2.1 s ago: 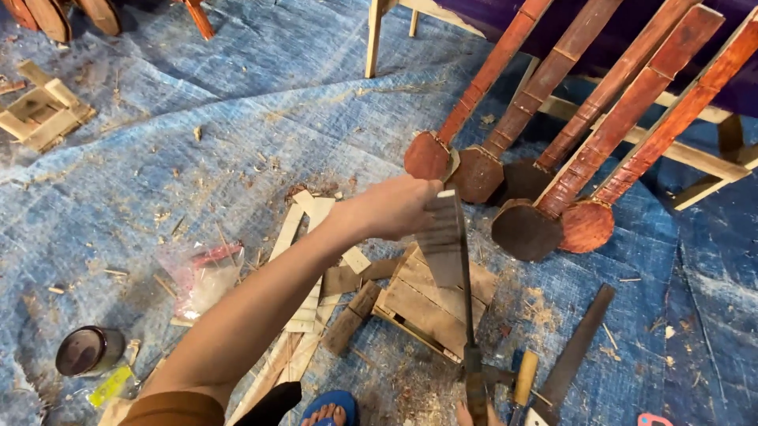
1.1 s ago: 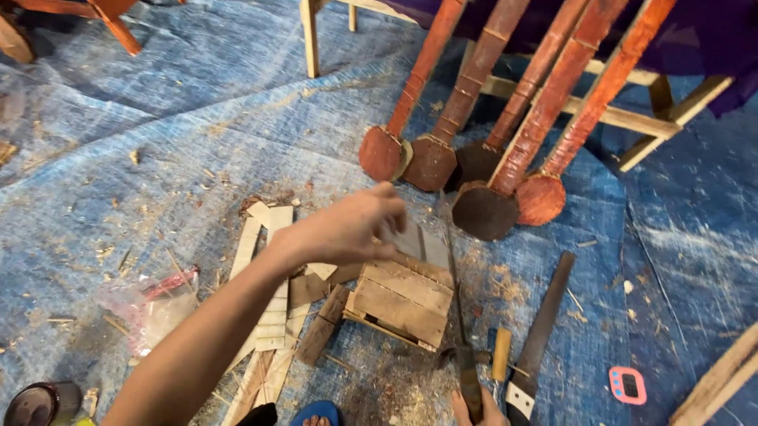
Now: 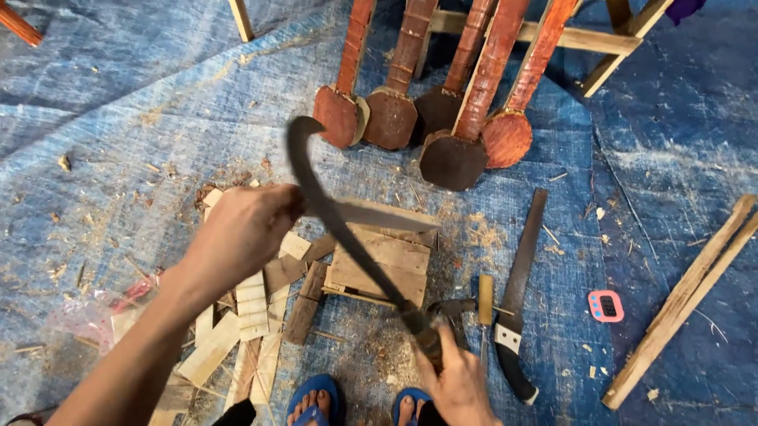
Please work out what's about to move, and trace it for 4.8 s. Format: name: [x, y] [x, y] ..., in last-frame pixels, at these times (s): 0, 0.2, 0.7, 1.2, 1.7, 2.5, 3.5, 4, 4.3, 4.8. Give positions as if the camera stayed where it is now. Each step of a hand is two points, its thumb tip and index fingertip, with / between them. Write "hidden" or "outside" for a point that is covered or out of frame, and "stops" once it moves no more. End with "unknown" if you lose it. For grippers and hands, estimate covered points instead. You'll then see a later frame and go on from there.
long pale wooden plank with fret lines: [370, 214] [365, 211] [359, 218] [358, 217] [324, 209] [355, 247] [365, 260] [399, 255] [396, 255] [409, 245]
hooked sickle with long wrapped handle: [397, 298] [442, 299] [441, 304] [445, 305] [441, 299] [383, 309] [513, 316] [538, 325] [533, 318] [543, 321]
left hand: [298, 203]/[307, 203] [289, 210]/[298, 195] [284, 216]/[299, 201] [281, 213]/[297, 195] [238, 190]/[263, 180] [267, 235]/[271, 205] [275, 248]/[280, 243] [311, 238]/[305, 232] [307, 238]/[290, 235] [261, 259]/[267, 253]
right hand: [420, 353]/[427, 336] [450, 362]/[454, 360] [453, 368]/[457, 360] [450, 364]/[454, 365] [457, 356]/[462, 362] [408, 351]/[416, 344] [503, 348]/[512, 349] [529, 355]/[545, 352] [522, 353]/[535, 344] [482, 374]/[483, 367]

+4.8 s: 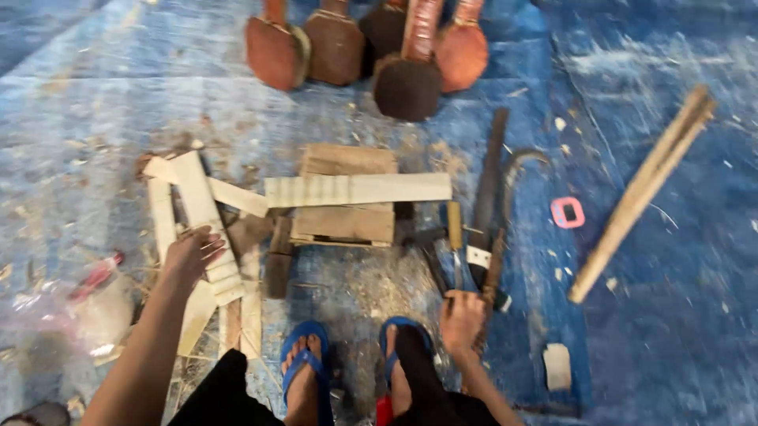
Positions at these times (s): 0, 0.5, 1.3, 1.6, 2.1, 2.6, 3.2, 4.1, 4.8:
long pale wooden plank with fret lines: [358, 189] [358, 189] [358, 189] [358, 189] [358, 189] [358, 189] [338, 193] [328, 184] [327, 182]
hand saw with black handle: [484, 208] [484, 208] [484, 208] [484, 208] [481, 211] [482, 216] [509, 204] [384, 258] [378, 252]
left hand: [203, 236]/[209, 228] [255, 258]/[259, 247] [280, 276]/[283, 260] [282, 279]/[284, 262] [286, 289]/[290, 270] [282, 286]/[283, 269] [244, 205]/[234, 203] [245, 226]/[246, 224] [242, 220]/[242, 214]
right hand: [446, 303]/[447, 296] [448, 280]/[459, 275] [474, 293]/[497, 287] [496, 289]/[511, 282] [480, 283]/[491, 267] [471, 282]/[493, 274] [473, 304]/[484, 287] [406, 323]/[408, 310] [398, 312]/[398, 300]

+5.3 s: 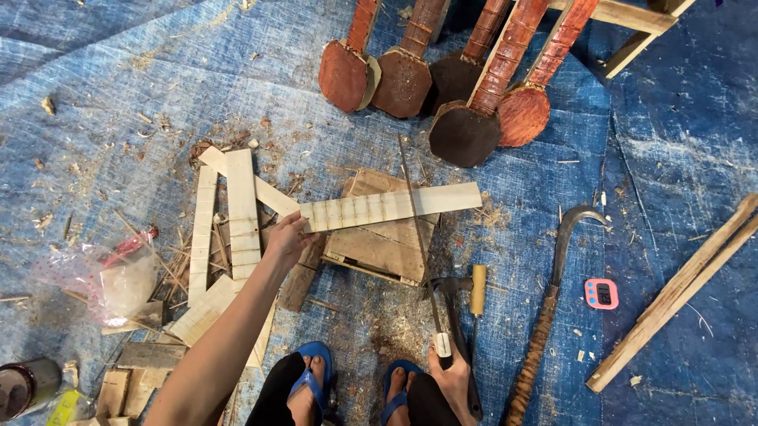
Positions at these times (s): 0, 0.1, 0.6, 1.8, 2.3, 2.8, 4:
long pale wooden plank with fret lines: [391, 206] [390, 205] [390, 205] [398, 215] [397, 218] [372, 233] [372, 233]
hand saw with black handle: [429, 284] [433, 285] [502, 301] [494, 295] stops
short pale wooden slat: [205, 310] [205, 310] [205, 310] [205, 310] [205, 310] [205, 310] [291, 250]
left hand: [302, 219]/[303, 213] [301, 219]/[304, 213] [307, 206]/[313, 203] [383, 222]/[375, 228] [334, 199]/[329, 219] [289, 272]/[269, 265] [271, 286]/[303, 273]
right hand: [430, 353]/[434, 339] [434, 353]/[437, 342] [474, 373]/[501, 365] [427, 242]/[425, 237] [431, 239]/[427, 236] [399, 293]/[391, 282] [422, 302]/[414, 292]

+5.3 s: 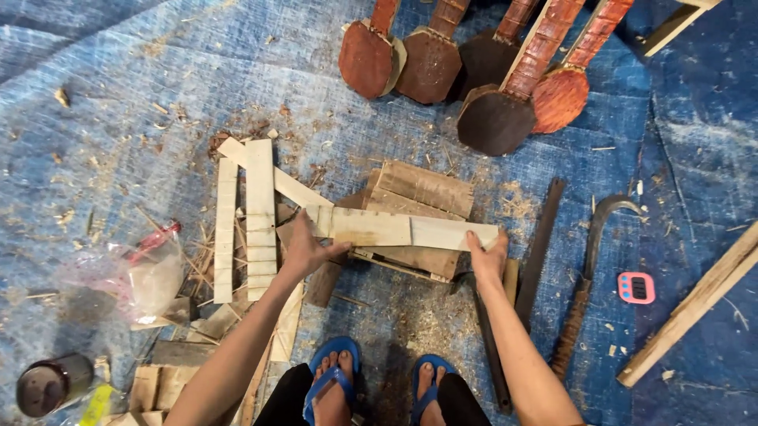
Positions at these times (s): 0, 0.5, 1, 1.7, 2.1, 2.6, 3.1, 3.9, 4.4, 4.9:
long pale wooden plank with fret lines: [417, 232] [447, 216] [467, 223] [464, 223] [464, 224] [469, 228] stops
short pale wooden slat: [371, 228] [398, 211] [398, 215] stops
left hand: [351, 240]/[302, 204] [368, 208]/[343, 190] [351, 214]/[353, 202] [358, 214]/[359, 202] [362, 216]/[357, 201] [363, 217]/[360, 208] [362, 218]/[358, 208] [363, 220]/[360, 213] [364, 221]/[360, 215] [367, 220]/[369, 200]
right hand: [471, 231]/[501, 229] [504, 224]/[542, 221] [418, 237]/[423, 205] [408, 235]/[410, 202] stops

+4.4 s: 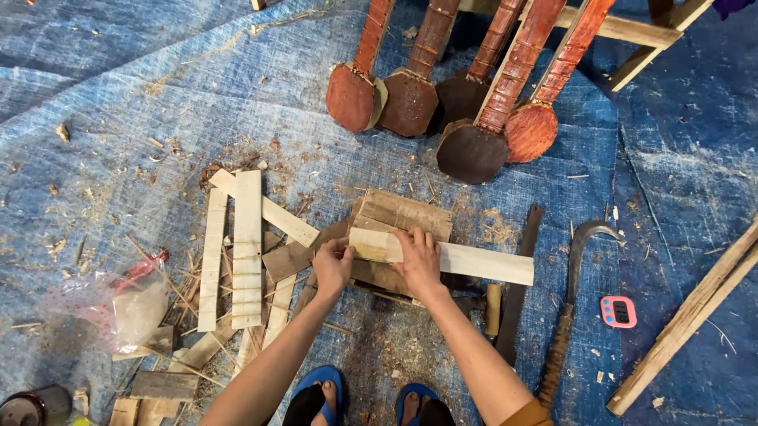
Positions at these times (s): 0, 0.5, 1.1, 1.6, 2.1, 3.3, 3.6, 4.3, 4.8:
long pale wooden plank with fret lines: [447, 258] [446, 259] [459, 262] [468, 262] [466, 263] [439, 251] [437, 253] [442, 259] [441, 259]
hand saw with black handle: [513, 306] [513, 306] [513, 306] [513, 306] [513, 306] [510, 316] [510, 317] [515, 323] [528, 327]
short pale wooden slat: [385, 246] [384, 245] [388, 249] [390, 250] [384, 248] [376, 238] [370, 241] [373, 248] [367, 249]
left hand: [350, 249]/[346, 243] [352, 248]/[354, 228] [376, 254]/[383, 240] [375, 248]/[382, 238] [392, 268]/[388, 239] [391, 254]/[405, 232] [393, 249]/[398, 236] [398, 253]/[406, 234] [394, 261]/[401, 241]
right hand: [391, 267]/[394, 234] [393, 264]/[394, 233] [406, 267]/[410, 230] [411, 270]/[418, 232] [410, 268]/[416, 239] [490, 396]/[511, 392] [491, 393]/[514, 391] [488, 395]/[512, 402] [505, 399]/[520, 404]

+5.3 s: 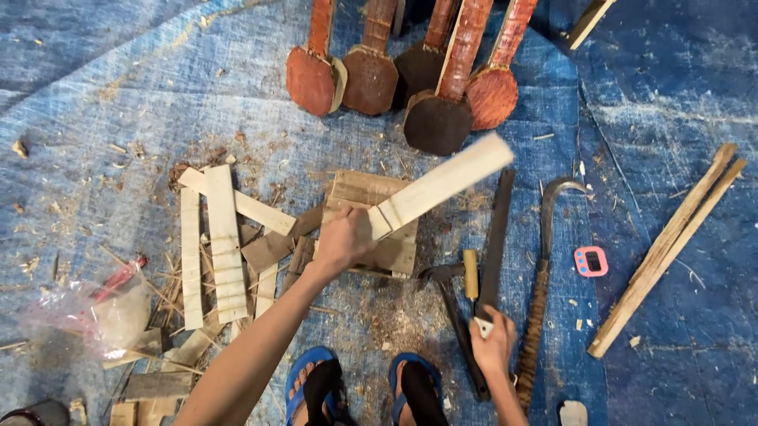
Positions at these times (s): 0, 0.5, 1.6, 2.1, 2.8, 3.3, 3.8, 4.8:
long pale wooden plank with fret lines: [424, 195] [481, 102] [506, 137] [465, 143] [381, 223] [380, 232] [372, 257] [383, 257]
hand saw with black handle: [491, 272] [507, 387] stops
short pale wooden slat: [374, 224] [378, 206] [374, 202] [375, 216] [458, 194] [457, 203] [441, 224] [453, 221]
left hand: [369, 247]/[361, 214] [387, 233]/[365, 179] [296, 222]/[306, 206] [274, 239]/[280, 241] [265, 277]/[282, 264] [270, 284]/[284, 266] [290, 297]/[297, 298] [296, 299]/[304, 298]
right hand: [473, 326]/[485, 308] [380, 221]/[381, 207] [414, 202]/[405, 175] [417, 201]/[410, 172] [509, 165]/[496, 134] [507, 172]/[509, 137] [474, 201]/[484, 165] [501, 195]/[497, 168]

